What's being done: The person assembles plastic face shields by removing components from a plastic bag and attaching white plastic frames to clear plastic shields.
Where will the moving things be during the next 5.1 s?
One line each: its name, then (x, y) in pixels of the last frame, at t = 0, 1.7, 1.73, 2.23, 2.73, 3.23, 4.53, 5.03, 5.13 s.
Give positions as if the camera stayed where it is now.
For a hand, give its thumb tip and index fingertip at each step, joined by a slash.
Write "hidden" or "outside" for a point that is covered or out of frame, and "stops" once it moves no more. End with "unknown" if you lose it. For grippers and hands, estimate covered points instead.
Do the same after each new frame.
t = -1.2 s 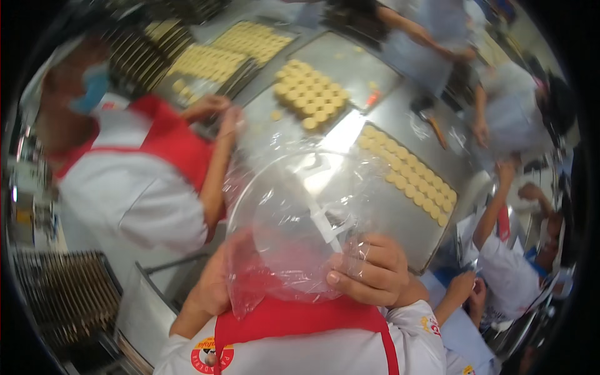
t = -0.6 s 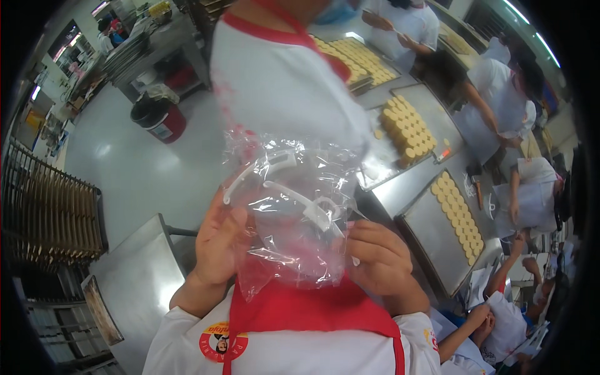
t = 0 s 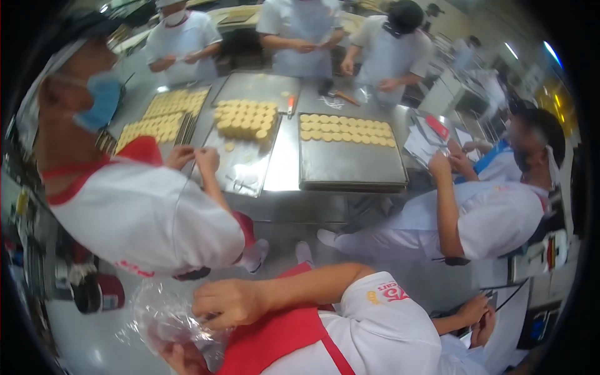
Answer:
clear plastic bag: (173, 323) (282, 205) (283, 204) (287, 196) stops
clear face shield with white frame: hidden (288, 206) (289, 205) (295, 198) stops
clear face shield with white frame: hidden (266, 201) (267, 200) (271, 192) stops
white elastic straps: (332, 101) (332, 101) (332, 101) (359, 100) (346, 112) (361, 95) (368, 94) (355, 114) (347, 119)
left hand: (173, 323)/(147, 311) (282, 208)/(265, 206) (282, 207)/(265, 205) (286, 198)/(270, 195) stops
right hand: (222, 328)/(213, 321) (359, 101)/(357, 103) (361, 98)/(359, 100) (366, 100)/(365, 100) (346, 121)/(349, 120) (368, 90)/(369, 93) (375, 91)/(376, 93) (356, 106)/(355, 107) (349, 110)/(349, 110)

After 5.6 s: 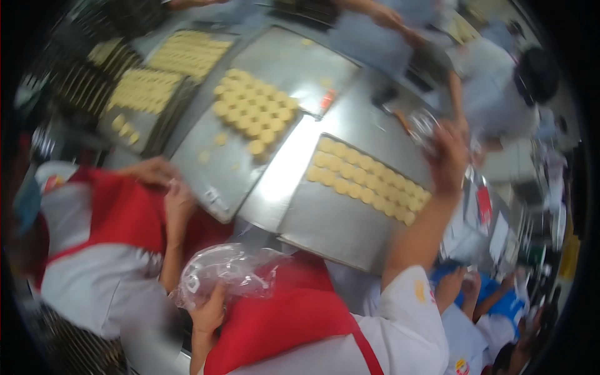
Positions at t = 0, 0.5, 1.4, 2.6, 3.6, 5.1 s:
clear plastic bag: (230, 274) (127, 353) (74, 295) (36, 248) (25, 226) (20, 190)
clear face shield with white frame: (234, 274) (140, 290) (74, 292) (36, 245) hidden hidden
clear face shield with white frame: (206, 270) (126, 290) (73, 298) (35, 248) hidden hidden
white elastic straps: (427, 131) (173, 368) (80, 274) hidden hidden (21, 186)
left hand: (223, 284)/(214, 272) (124, 354)/(114, 345) (73, 295)/(73, 293) (34, 255)/(37, 249) (25, 230)/(27, 228) (20, 191)/(20, 192)
right hand: (441, 132)/(435, 126) outside/(181, 363) (68, 274)/(69, 269) (35, 239)/(36, 235) (24, 223)/(25, 224) (19, 187)/(20, 187)

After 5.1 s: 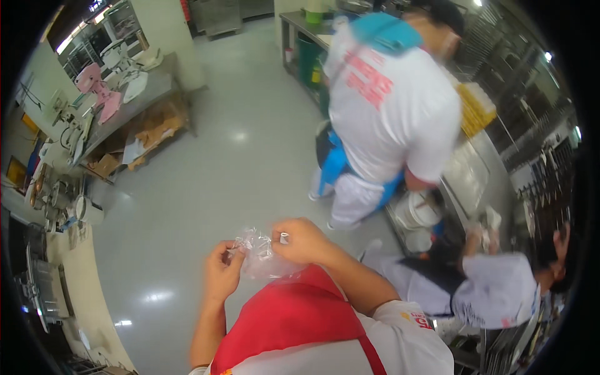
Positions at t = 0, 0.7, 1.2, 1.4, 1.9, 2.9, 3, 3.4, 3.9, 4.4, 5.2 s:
clear plastic bag: (261, 255) (258, 93) (301, 62) (327, 58) (364, 60) (373, 76) (376, 76) (381, 75) (380, 83) (377, 71) (377, 71)
clear face shield with white frame: hidden hidden hidden hidden (363, 57) (374, 74) (377, 74) (389, 76) (400, 77) (396, 78) (385, 69)
clear face shield with white frame: hidden hidden hidden hidden (366, 57) (377, 74) (380, 74) (392, 77) (404, 77) (404, 80) (413, 82)
white elastic straps: (284, 238) (275, 81) (312, 58) hidden hidden hidden hidden hidden hidden hidden (394, 85)
left hand: (242, 251)/(240, 250) (253, 82)/(250, 81) (302, 50)/(301, 50) (326, 48)/(326, 48) (373, 53)/(371, 57) (387, 70)/(387, 72) (388, 69)/(387, 72) (391, 75)/(390, 77) (393, 76)/(393, 78) (400, 73)/(404, 74) (389, 64)/(390, 65)
right hand: (276, 245)/(278, 243) (270, 79)/(273, 82) (310, 55)/(311, 58) (331, 52)/(332, 55) (365, 57)/(365, 61) (380, 76)/(379, 81) (383, 76)/(383, 81) (394, 71)/(395, 75) (402, 77)/(403, 82) (400, 80)/(401, 86) (408, 83)/(407, 87)

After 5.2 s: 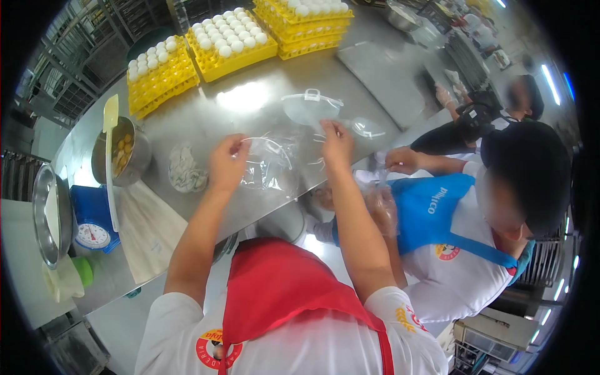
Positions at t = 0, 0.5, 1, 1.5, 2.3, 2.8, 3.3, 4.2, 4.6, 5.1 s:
clear face shield with white frame: (265, 156) (263, 157) (244, 153) (278, 163) (306, 201) (312, 213) (315, 214) (327, 220) (338, 215) (347, 209)
clear face shield with white frame: (311, 106) (322, 120) (285, 153) hidden hidden hidden hidden hidden hidden hidden
white elastic straps: (320, 150) (330, 163) (310, 187) (303, 208) (348, 193) (359, 197) (361, 198) hidden hidden hidden
left hand: (248, 141)/(246, 138) (239, 141)/(233, 141) (216, 140)/(214, 140) (246, 150)/(236, 140) (318, 180)/(322, 169) (321, 186)/(328, 175) (319, 183)/(332, 173) (332, 178)/(339, 170) (323, 166)/(340, 173) (320, 194)/(333, 183)
right hand: (324, 121)/(322, 123) (336, 140)/(331, 143) (305, 162)/(306, 166) (300, 174)/(300, 175) (329, 187)/(327, 194) (342, 184)/(337, 185) (348, 183)/(338, 185) (354, 186)/(342, 194) (375, 189)/(364, 193) (385, 184)/(370, 190)

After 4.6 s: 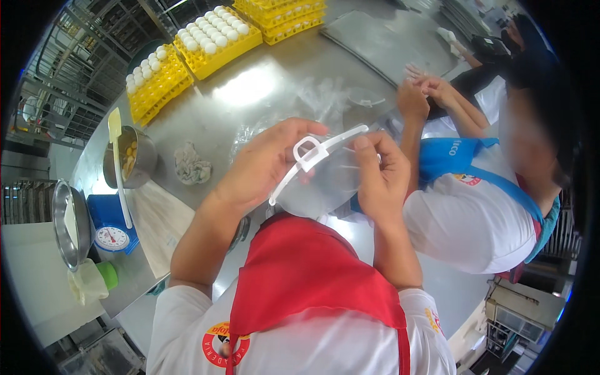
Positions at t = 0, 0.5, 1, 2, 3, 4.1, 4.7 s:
clear face shield with white frame: (321, 172) (330, 165) (326, 167) (300, 104) (286, 113) stops
clear face shield with white frame: hidden hidden hidden (273, 152) (261, 150) (294, 163) (294, 165)
white elastic straps: hidden hidden hidden (318, 131) (291, 153) (305, 180) (304, 183)
left hand: (290, 120)/(320, 131) (291, 149)/(314, 141) (296, 157)/(311, 148) (252, 144)/(240, 129) (254, 151)/(246, 143) (281, 163)/(278, 146) (280, 167)/(279, 149)
right hand: (359, 140)/(351, 148) (371, 135)/(359, 144) (359, 137)/(349, 150) (322, 107)/(317, 114) (280, 145)/(288, 145) (304, 161)/(298, 156) (302, 162)/(297, 162)

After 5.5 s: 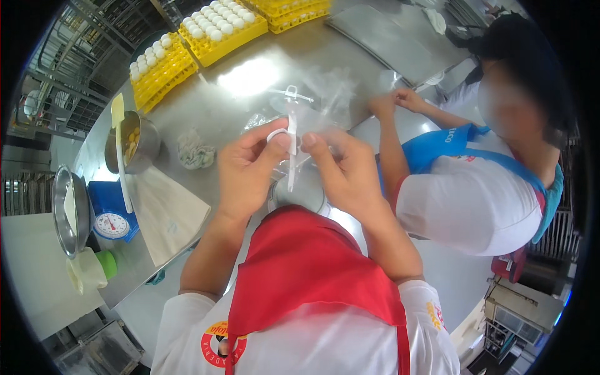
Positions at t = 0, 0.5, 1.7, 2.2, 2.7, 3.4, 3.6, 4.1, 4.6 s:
clear face shield with white frame: (299, 145) (300, 140) (321, 136) (324, 131) (337, 142) (336, 164) stops
white elastic straps: hidden hidden (331, 151) (332, 153) (351, 155) (357, 156) stops
left hand: (285, 138)/(286, 122) (285, 132)/(288, 120) (308, 132)/(306, 117) (323, 124)/(324, 112) (335, 135)/(333, 123) (344, 143)/(343, 133) (345, 140)/(344, 132) (344, 134)/(346, 129) (339, 130)/(346, 129)
right hand: (311, 138)/(310, 145) (313, 133)/(314, 151) (337, 124)/(327, 128) (335, 131)/(324, 137) (351, 132)/(353, 125) (360, 133)/(359, 131) (361, 131)/(359, 130) (363, 128)/(358, 127) (364, 126)/(359, 126)

